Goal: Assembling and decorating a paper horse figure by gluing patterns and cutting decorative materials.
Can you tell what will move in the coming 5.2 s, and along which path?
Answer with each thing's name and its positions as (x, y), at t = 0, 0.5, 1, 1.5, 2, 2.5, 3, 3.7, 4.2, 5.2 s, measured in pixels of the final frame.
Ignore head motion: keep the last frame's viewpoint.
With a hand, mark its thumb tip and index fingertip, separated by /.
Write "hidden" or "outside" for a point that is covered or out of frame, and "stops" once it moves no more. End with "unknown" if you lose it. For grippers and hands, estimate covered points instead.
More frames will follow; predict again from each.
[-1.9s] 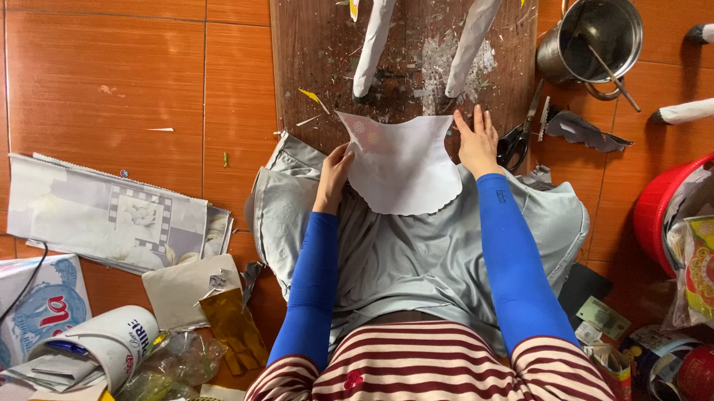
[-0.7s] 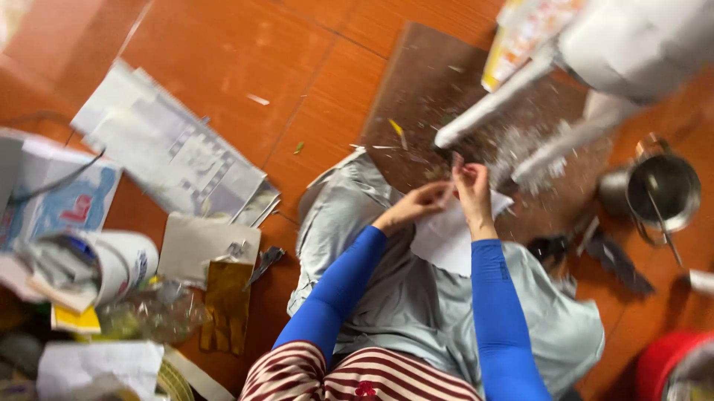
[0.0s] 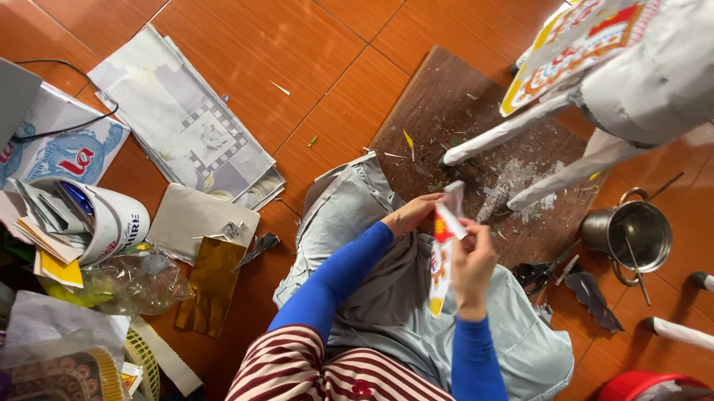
red and white patterned paper panel: (444, 245) (494, 266) (666, 114) outside outside (652, 39) (605, 61) outside outside outside
left hand: (445, 198)/(455, 198) (432, 157)/(441, 160) (473, 45)/(482, 44) outside outside (454, 10)/(454, 0) (439, 8)/(441, 0) (538, 86)/(556, 73) (553, 67)/(585, 42) (482, 96)/(493, 68)
right hand: (459, 235)/(460, 225) (519, 246)/(510, 238) (677, 125)/(658, 125) outside/(702, 32) outside outside outside (573, 62)/(571, 45) (571, 70)/(574, 50) (545, 130)/(559, 128)

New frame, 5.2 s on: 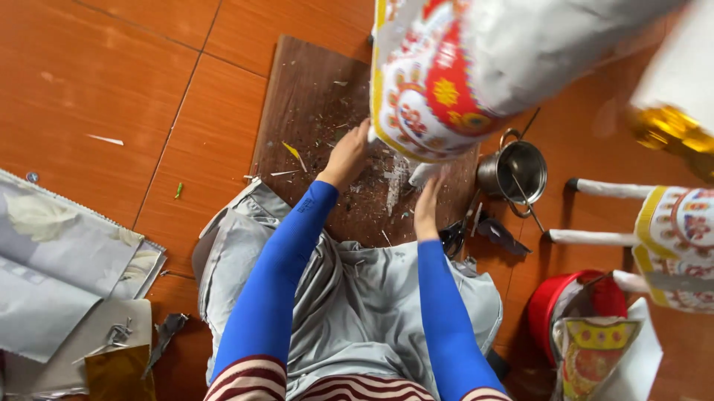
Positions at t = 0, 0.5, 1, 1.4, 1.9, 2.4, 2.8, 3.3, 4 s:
red and white patterned paper panel: (430, 106) (430, 106) (407, 138) (394, 138) (383, 128) stops
white paper horse figure: (480, 56) (480, 56) (480, 56) (480, 56) (480, 56) (399, 53) (421, 80) (353, 61) (433, 125)
left hand: (368, 149)/(370, 118) (372, 115)/(375, 103) (370, 124)/(373, 107) (368, 122)/(373, 108) (347, 110)/(350, 80) (330, 109)/(347, 77) (349, 168)/(345, 137) (314, 147)/(309, 140) (301, 174)/(310, 153)
right hand: (436, 176)/(451, 161) (363, 232)/(361, 208) (356, 177)/(360, 137) (367, 165)/(370, 133) (392, 233)/(391, 208) (412, 233)/(413, 212) (427, 183)/(436, 150) (394, 176)/(397, 154) (312, 174)/(318, 162)

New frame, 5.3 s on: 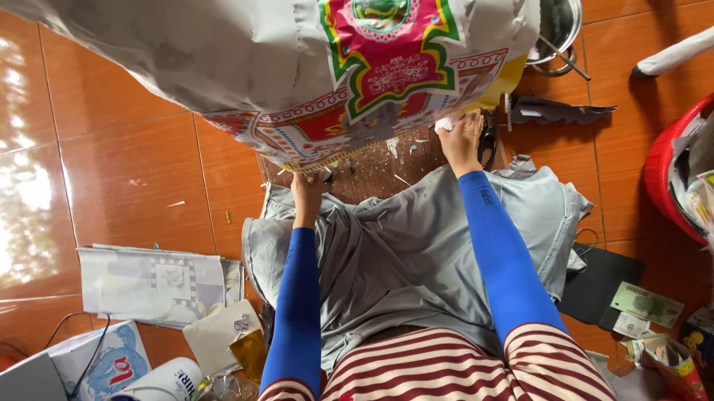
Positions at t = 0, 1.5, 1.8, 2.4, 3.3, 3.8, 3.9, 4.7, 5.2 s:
white paper horse figure: (357, 72) (429, 39) (466, 32) (495, 41) (441, 47) outside outside outside (239, 58)
left hand: (323, 170)/(311, 160) (346, 188)/(345, 186) (355, 167)/(330, 144) (360, 152)/(349, 130) (344, 90)/(357, 87) (328, 78)/(319, 66) (331, 71)/(314, 53) (350, 57)/(338, 34) (390, 189)/(390, 180)
right hand: (439, 125)/(463, 102) (464, 170)/(476, 158) (401, 180)/(400, 162) (352, 165)/(352, 155) (373, 181)/(377, 167) (402, 62)/(405, 25) (413, 41)/(411, 19) (433, 73)/(465, 30) (397, 166)/(399, 155)

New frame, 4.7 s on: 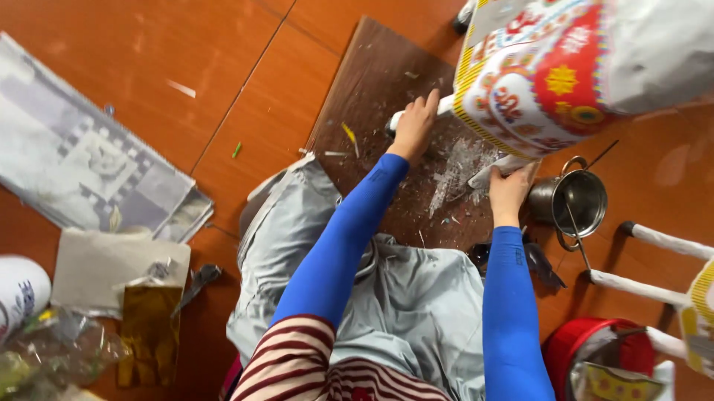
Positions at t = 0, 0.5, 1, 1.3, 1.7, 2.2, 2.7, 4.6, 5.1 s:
white paper horse figure: (558, 61) (554, 151) (554, 151) (554, 151) (509, 74) (481, 81) (511, 56) stops
left hand: (433, 117)/(435, 94) (406, 243)/(408, 235) (392, 239)/(392, 235) (382, 160)/(383, 158) (383, 118)/(375, 90) (389, 134)/(380, 103) (403, 254)/(408, 244) unknown
right hand: (493, 165)/(542, 149) (421, 225)/(427, 216) (396, 229)/(396, 224) (420, 205)/(417, 205) (465, 134)/(507, 119) (462, 159)/(506, 147) (410, 245)/(406, 240) (462, 252)/(463, 247) unknown

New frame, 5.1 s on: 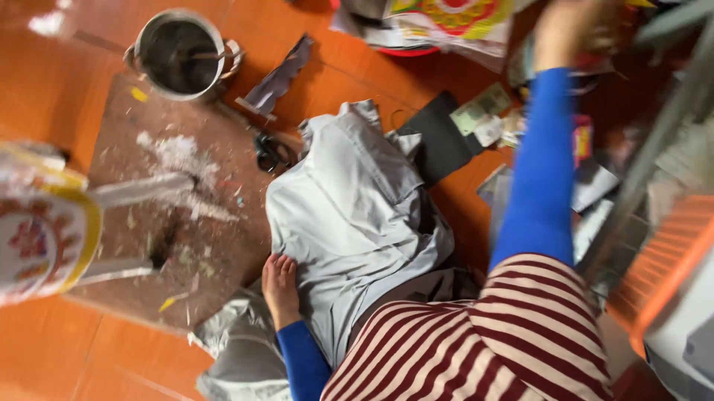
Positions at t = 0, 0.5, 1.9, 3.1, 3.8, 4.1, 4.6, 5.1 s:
black-handled scissors: (266, 147) (266, 147) (294, 296) (287, 303) (288, 295) (287, 290) (284, 295) (277, 266)
folded blue foil paper: hidden (383, 15) (179, 333) (198, 327) (220, 318) (232, 314) (228, 313) (233, 318)
left hand: (266, 265)/(272, 254) (266, 266)/(275, 257) (177, 368)/(146, 373) (200, 354)/(170, 361) (225, 340)/(189, 343) (238, 334)/(205, 333) (241, 324)/(210, 320) (250, 324)/(221, 319)

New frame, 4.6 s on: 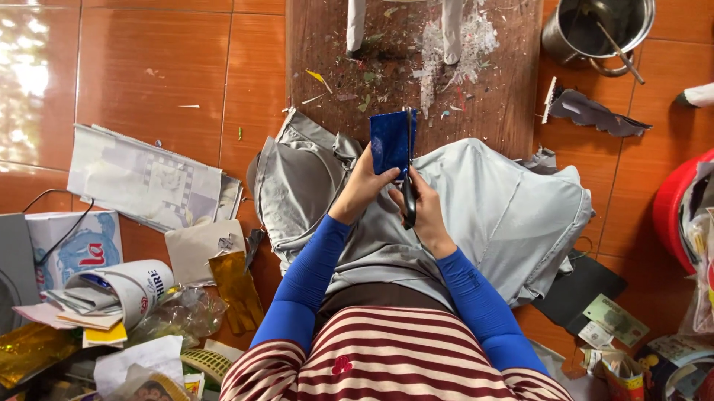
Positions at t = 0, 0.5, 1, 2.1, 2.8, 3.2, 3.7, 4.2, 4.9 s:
black-handled scissors: (408, 184) (427, 161) (534, 86) stops
folded blue foil paper: (390, 143) (385, 149) (415, 142) outside outside outside hidden hidden hidden
single blue foil strip: hidden hidden hidden (459, 137) (450, 151) (466, 144) (380, 119) (367, 102) (447, 128)
bunch of white-backed blue foil strips: hidden hidden hidden (474, 143) (473, 161) (521, 120) (504, 123) (455, 122) (640, 169)
left hand: (398, 170)/(391, 135) (394, 175)/(387, 141) (411, 166)/(411, 137) (456, 151)/(456, 134) (451, 131)/(453, 131) (446, 149)/(449, 145) (380, 124)/(384, 125) (364, 130)/(353, 121) (428, 119)/(430, 110)
right hand: (388, 192)/(399, 163) (422, 165)/(433, 134) (466, 125)/(479, 104) (584, 161)/(580, 147) (462, 151)/(466, 145) (495, 123)/(495, 120) (551, 115)/(536, 115) (465, 140)/(462, 118) (520, 143)/(542, 109)

